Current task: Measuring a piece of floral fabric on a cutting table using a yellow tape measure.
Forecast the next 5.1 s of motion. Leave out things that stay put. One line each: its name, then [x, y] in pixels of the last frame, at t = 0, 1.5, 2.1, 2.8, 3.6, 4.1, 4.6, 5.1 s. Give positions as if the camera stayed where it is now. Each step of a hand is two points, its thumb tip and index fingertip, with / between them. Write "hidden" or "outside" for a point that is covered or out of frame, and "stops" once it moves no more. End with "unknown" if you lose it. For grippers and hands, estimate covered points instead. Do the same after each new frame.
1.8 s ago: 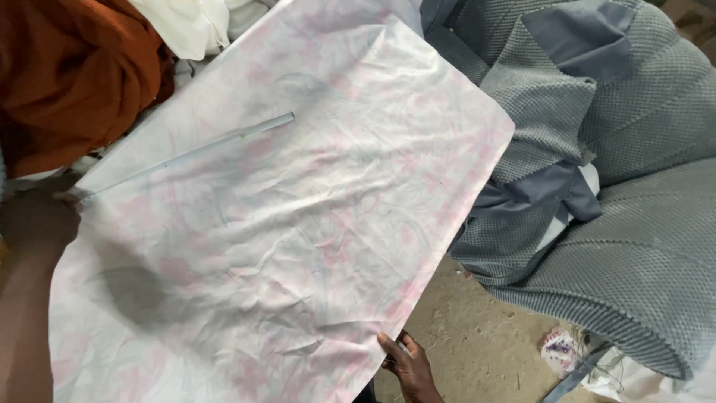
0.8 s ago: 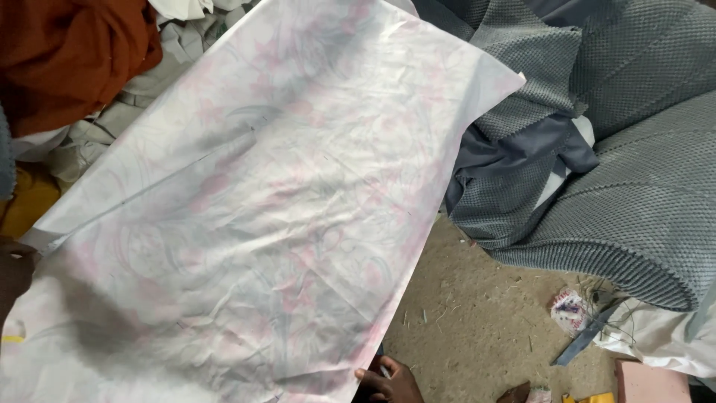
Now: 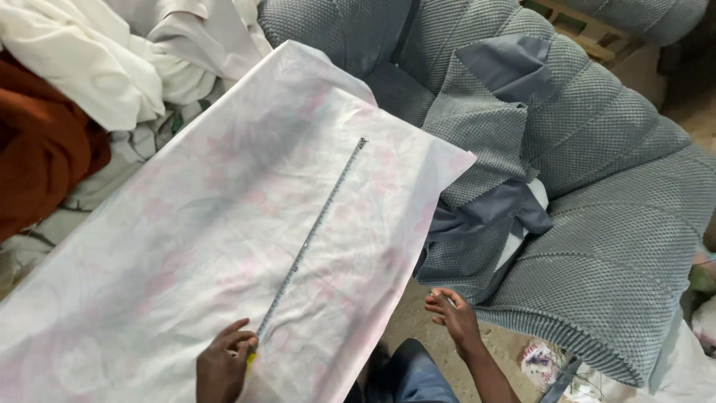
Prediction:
pink and white floral fabric: [229, 263] [279, 215] [268, 260] [228, 311] stops
yellow tape measure: [252, 355] [345, 302] [351, 282] [345, 294] [356, 313] stops
white pen: [450, 300] hidden [435, 88] [470, 182] [473, 232] [432, 228] [371, 254] [366, 260]
left hand: [252, 341]/[257, 339] [340, 298]/[345, 293] [346, 286]/[351, 282] [339, 296]/[343, 294] [347, 311]/[355, 312] [355, 310]/[354, 313] stops
right hand: [435, 291]/[431, 293] [407, 133]/[396, 151] [429, 100]/[428, 99] [453, 189]/[449, 184] [460, 241]/[455, 239] [423, 253]/[419, 245] [386, 279]/[381, 275] [383, 276]/[383, 275]

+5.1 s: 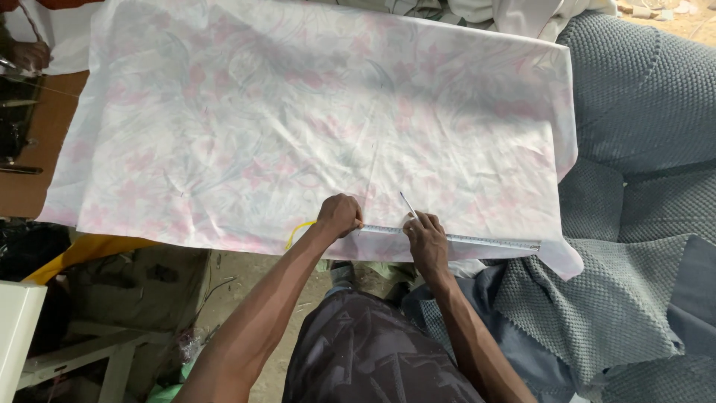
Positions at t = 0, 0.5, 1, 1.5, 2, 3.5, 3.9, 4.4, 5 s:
white pen: [409, 207] [408, 207] [407, 206] [408, 206] [409, 206] [452, 223] stops
right hand: [403, 228]/[404, 229] [403, 229]/[404, 230] [403, 229]/[403, 230] [403, 228]/[403, 229] [402, 227]/[402, 228] [431, 254]/[434, 231] stops

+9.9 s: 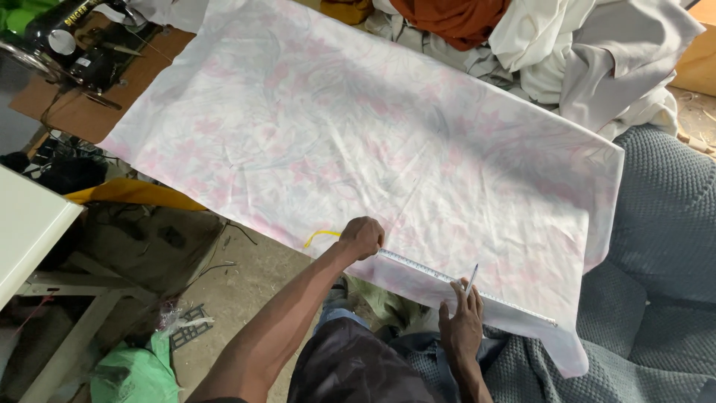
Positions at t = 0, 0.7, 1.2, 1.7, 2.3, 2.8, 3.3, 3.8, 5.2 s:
pink and white floral fabric: [375, 168] [375, 168] [375, 168] [375, 168] [352, 155] [373, 170] [374, 178] [371, 170] [381, 169]
yellow tape measure: [380, 250] [286, 251] [256, 256] [254, 242] [249, 240] [238, 240] [239, 243] [233, 237] [168, 239]
white pen: [471, 280] [446, 243] [383, 208] [426, 280] [470, 354] hidden hidden hidden hidden
left hand: [370, 243]/[379, 251] [295, 239]/[294, 239] [261, 239]/[262, 240] [261, 221]/[262, 220] [255, 218]/[256, 213] [246, 217]/[247, 213] [248, 221]/[250, 216] [242, 215]/[245, 211] [192, 223]/[193, 222]
right hand: [444, 302]/[452, 280] [411, 245]/[433, 232] [353, 238]/[369, 213] [412, 241]/[427, 229] [491, 345]/[481, 336] [482, 321]/[459, 307] [485, 311]/[477, 306] [475, 298]/[467, 288] unknown

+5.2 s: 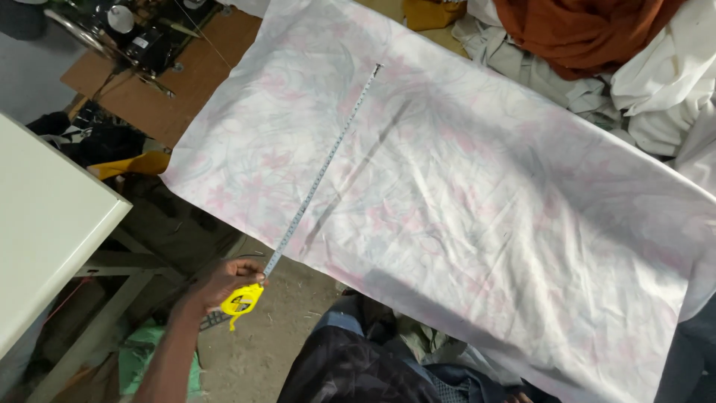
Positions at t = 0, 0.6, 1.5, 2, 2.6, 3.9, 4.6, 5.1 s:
yellow tape measure: [243, 299] [154, 129] [116, 139] [99, 253] [188, 302] [183, 225] [167, 231] [200, 240]
white pen: hidden [391, 284] [348, 178] [281, 96] [373, 157] hidden hidden hidden
left hand: [268, 282]/[265, 276] [171, 125]/[175, 127] [140, 148]/[147, 149] [130, 259]/[131, 259] [211, 297]/[211, 296] [190, 184]/[193, 205] [183, 193]/[184, 200] [218, 203]/[223, 213]

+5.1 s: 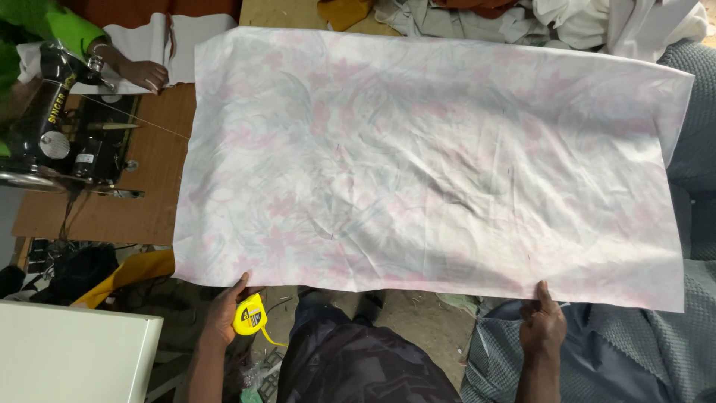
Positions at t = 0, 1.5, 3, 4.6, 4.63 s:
pink and white floral fabric: [431, 168] [435, 174] [447, 184] [437, 180] [436, 180]
yellow tape measure: [249, 316] [253, 313] [236, 313] [209, 310] [209, 310]
left hand: [248, 274]/[255, 280] [247, 279]/[248, 280] [212, 280]/[220, 276] [189, 275]/[194, 272] [188, 275]/[193, 273]
right hand: [542, 283]/[548, 310] [514, 296]/[513, 277] [509, 298]/[514, 288] [536, 295]/[546, 286] [537, 293]/[546, 289]

